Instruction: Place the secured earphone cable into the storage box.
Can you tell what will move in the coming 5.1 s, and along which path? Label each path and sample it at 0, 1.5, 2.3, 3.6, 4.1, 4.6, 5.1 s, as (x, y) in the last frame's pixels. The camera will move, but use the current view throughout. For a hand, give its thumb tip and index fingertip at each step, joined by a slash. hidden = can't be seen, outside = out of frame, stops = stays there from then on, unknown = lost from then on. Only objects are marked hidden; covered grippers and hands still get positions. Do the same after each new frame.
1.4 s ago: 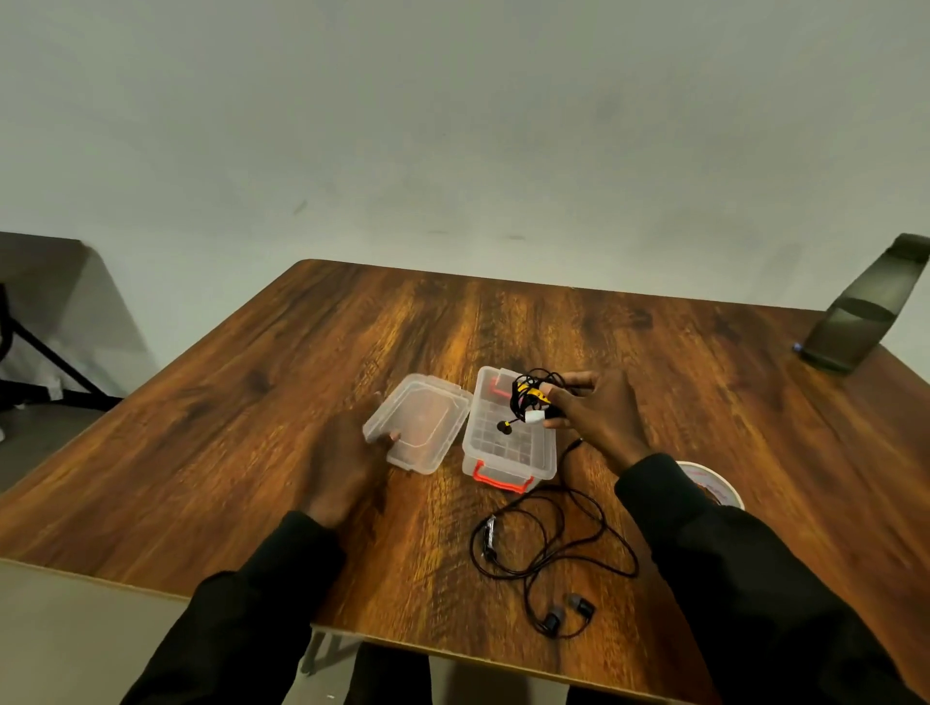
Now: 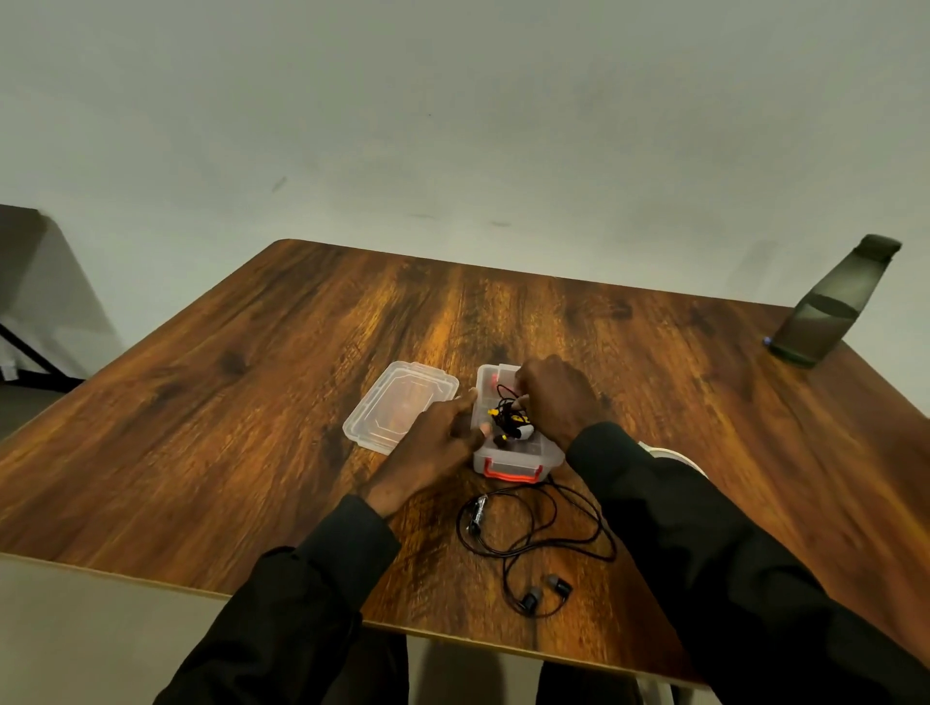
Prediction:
bundled black and yellow earphones: (510, 416) (541, 403) stops
clear storage box with red latches: (514, 430) (526, 424) (527, 403) (544, 406) stops
black wired earphones: (532, 538) (532, 538) (532, 538) (519, 535) (543, 537) (522, 525) (516, 526)
left hand: (489, 425)/(475, 391) (495, 460)/(481, 392) (488, 443)/(473, 399) (491, 471)/(499, 455) (536, 499)/(550, 486) (540, 381)/(553, 398) (529, 403)/(564, 384)
right hand: (524, 396)/(524, 383) (562, 393)/(550, 387) (553, 440)/(569, 393) (566, 495)/(560, 498) (597, 492)/(587, 478) (564, 417)/(560, 392) (539, 438)/(523, 460)

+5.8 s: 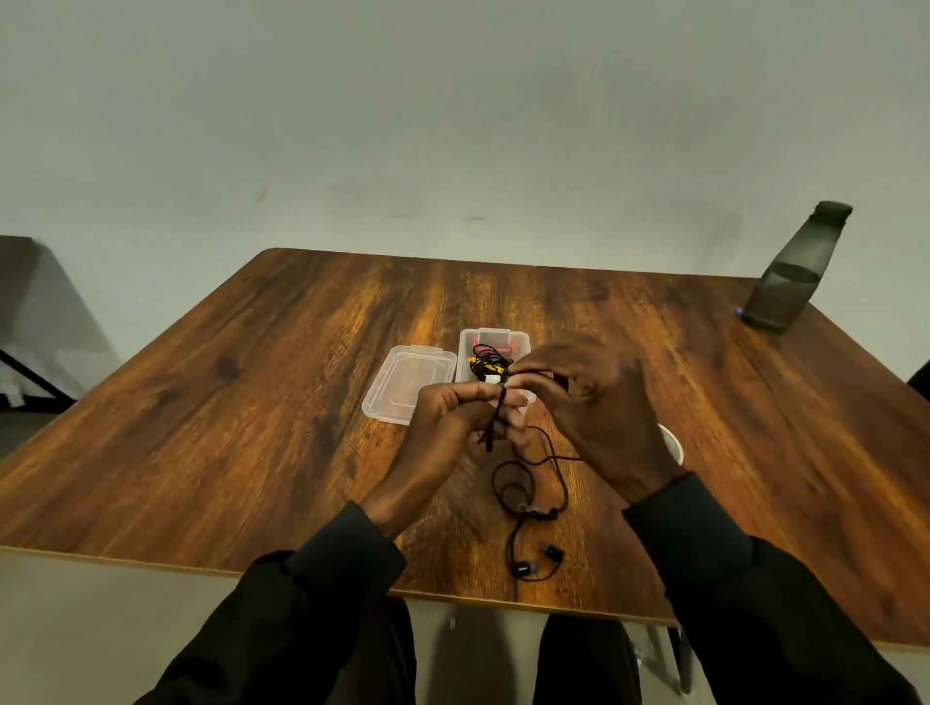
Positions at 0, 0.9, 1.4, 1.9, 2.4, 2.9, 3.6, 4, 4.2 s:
black wired earphones: (520, 472) (498, 466) (504, 444) (471, 423) (506, 442) (473, 401) (500, 427) (463, 363) (465, 357)
left hand: (484, 405)/(515, 402) (477, 366)/(481, 333) (481, 385)/(510, 387) (458, 337)/(480, 336) (497, 405)/(529, 431) (472, 368)/(490, 342) (489, 385)/(513, 428) (450, 323)/(477, 325) (460, 325)/(484, 314)
right hand: (521, 371)/(515, 361) (485, 448)/(469, 445) (517, 348)/(511, 341) (480, 448)/(464, 433) (516, 384)/(514, 380) (484, 459)/(471, 473) (513, 374)/(512, 362) (509, 412)/(487, 413) (470, 484)/(462, 458)

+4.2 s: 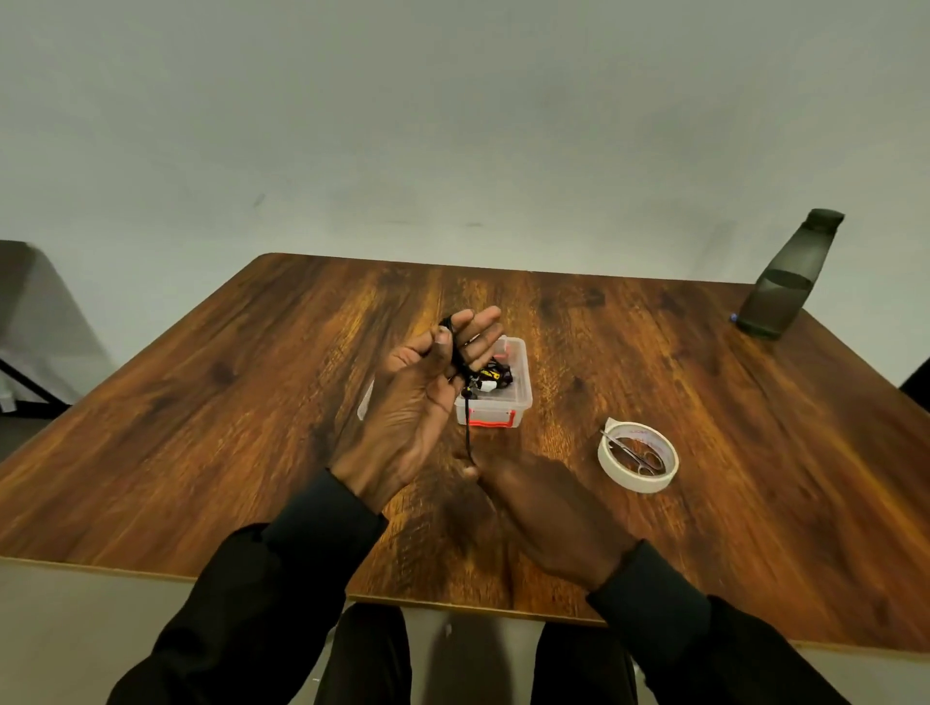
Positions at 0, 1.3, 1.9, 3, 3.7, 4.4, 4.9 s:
black wired earphones: (459, 363) (462, 382) (482, 427) (495, 432) (491, 410) (482, 427) (461, 436)
left hand: (454, 332)/(479, 321) (456, 357)/(476, 337) (480, 394)/(517, 410) (509, 417)/(512, 401) (482, 399)/(464, 376) (472, 402)/(492, 408) (457, 423)/(469, 430)
right hand: (465, 492)/(457, 465) (482, 448)/(467, 433) (504, 397)/(493, 387) (510, 393)/(496, 383) (509, 385)/(500, 371) (499, 394)/(490, 383) (630, 426)/(622, 421)

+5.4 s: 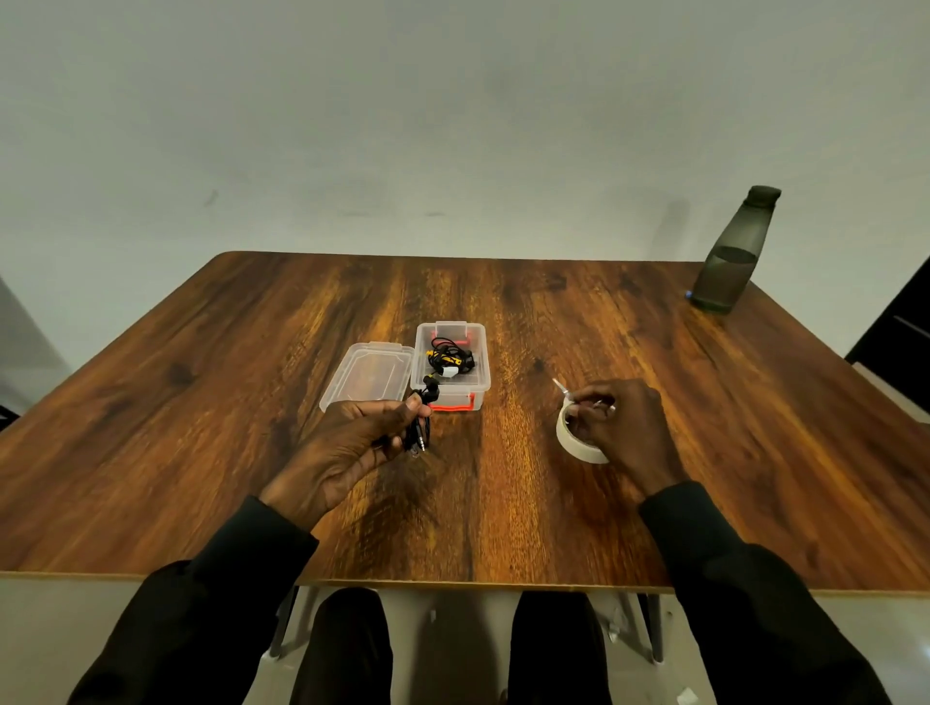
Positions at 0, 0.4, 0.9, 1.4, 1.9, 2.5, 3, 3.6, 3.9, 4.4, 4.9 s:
black wired earphones: (418, 419) (428, 422) (427, 429) (426, 419) (426, 413) (426, 357) (441, 350) (448, 346) (445, 346) (440, 343) (434, 343)
roll of white masking tape: (586, 433) (586, 433) (575, 431) (467, 418) (471, 428) (463, 450) (459, 470) (448, 448) (451, 453) (452, 449) (441, 450)
small metal scissors: (578, 401) (522, 455) (512, 456) (512, 456) (512, 456) (512, 456) (512, 456) (520, 468) (527, 469) (533, 404) (491, 440)
left hand: (417, 405)/(429, 412) (426, 411)/(439, 419) (427, 410)/(440, 419) (428, 401)/(438, 408) (434, 406)/(434, 412) (438, 365)/(433, 365) (444, 359)/(445, 358) (449, 351)/(453, 351) (446, 349)/(450, 346) (439, 345)/(441, 343) (429, 345)/(434, 343)
right hand: (572, 410)/(568, 399) (527, 427)/(523, 423) (597, 403)/(594, 403) (503, 428)/(506, 402) (486, 440)/(494, 410) (450, 452)/(474, 419) (462, 443)/(494, 410) (529, 466)/(522, 462) (535, 474)/(543, 464) (543, 420)/(534, 407) (503, 457)/(484, 438)

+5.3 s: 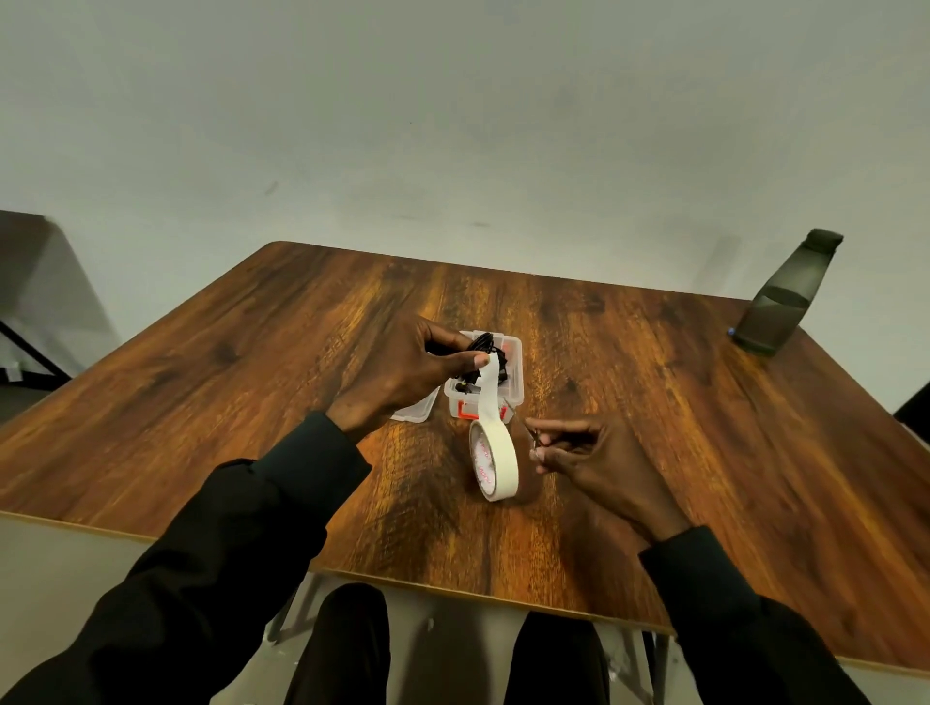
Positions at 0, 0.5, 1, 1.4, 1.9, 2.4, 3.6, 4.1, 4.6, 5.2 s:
black wired earphones: (482, 352) (488, 346) (492, 347) (490, 348) (502, 353) (507, 353) (504, 352) stops
small metal scissors: (533, 438) (532, 415) (526, 410) (530, 415) stops
left hand: (478, 356)/(481, 353) (482, 351)/(486, 349) (480, 352)/(485, 349) (483, 352)/(489, 354) (493, 358)/(501, 366) (497, 355)/(505, 364) (492, 355)/(500, 364) (491, 355)/(495, 363) (497, 356)/(503, 365) (497, 350)/(499, 360)
right hand: (538, 456)/(528, 423) (538, 441)/(528, 404) (529, 426)/(521, 403) (542, 429)/(531, 411) (546, 427)/(534, 414) (546, 424)/(532, 402) (548, 424)/(537, 422) (539, 425)/(528, 415) (537, 432)/(526, 425) (543, 438)/(531, 422)

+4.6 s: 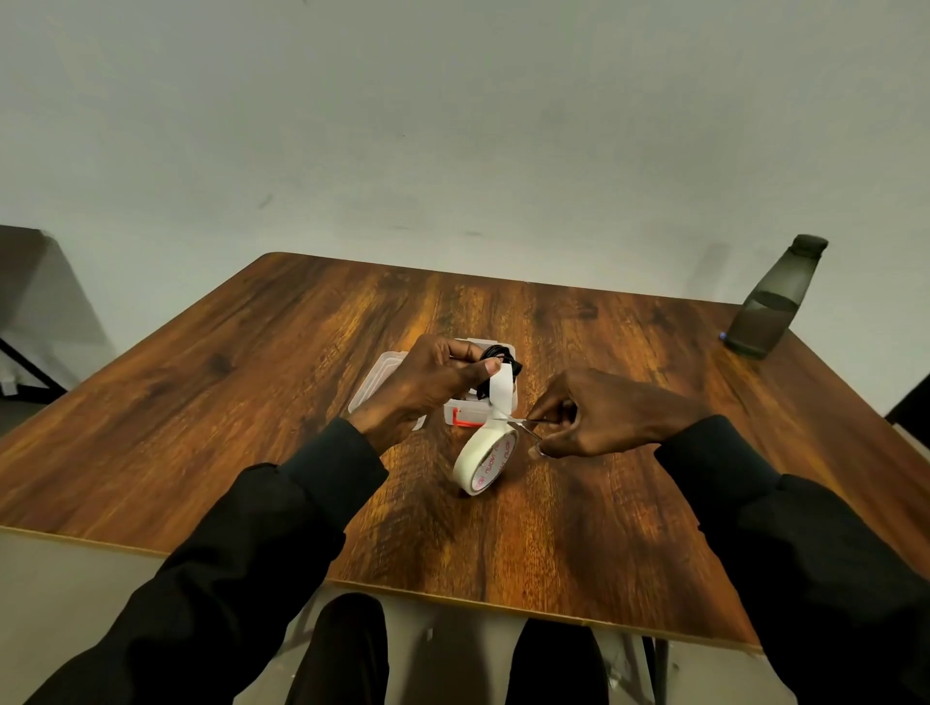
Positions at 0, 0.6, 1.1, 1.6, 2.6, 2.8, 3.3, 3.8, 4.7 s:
black wired earphones: (497, 359) (493, 356) (491, 356) (491, 355) (453, 369) (448, 371) (452, 382) (465, 411) (481, 413)
roll of white masking tape: (485, 458) (484, 454) (482, 452) (487, 454) (534, 465) (541, 480) (533, 481) stops
small metal scissors: (523, 427) (525, 426) (515, 421) (517, 420) (579, 455) (599, 478) (600, 493) (605, 477) hidden
cut strip of white masking tape: hidden hidden hidden (501, 385) (468, 381) (463, 382) (468, 399) (483, 414) (515, 416)
left hand: (489, 365)/(495, 374) (489, 358)/(491, 368) (488, 360)/(490, 369) (488, 359)/(492, 367) (452, 354)/(457, 368) (448, 358)/(453, 370) (453, 379)/(459, 389) (469, 393)/(474, 400) (466, 410)/(482, 412)
right hand: (530, 439)/(518, 433) (535, 445)/(524, 429) (516, 438)/(516, 441) (538, 430)/(518, 429) (581, 483)/(577, 445) (609, 516)/(601, 463) (622, 489)/(609, 481) (495, 412)/(495, 407) (527, 417)/(525, 404)

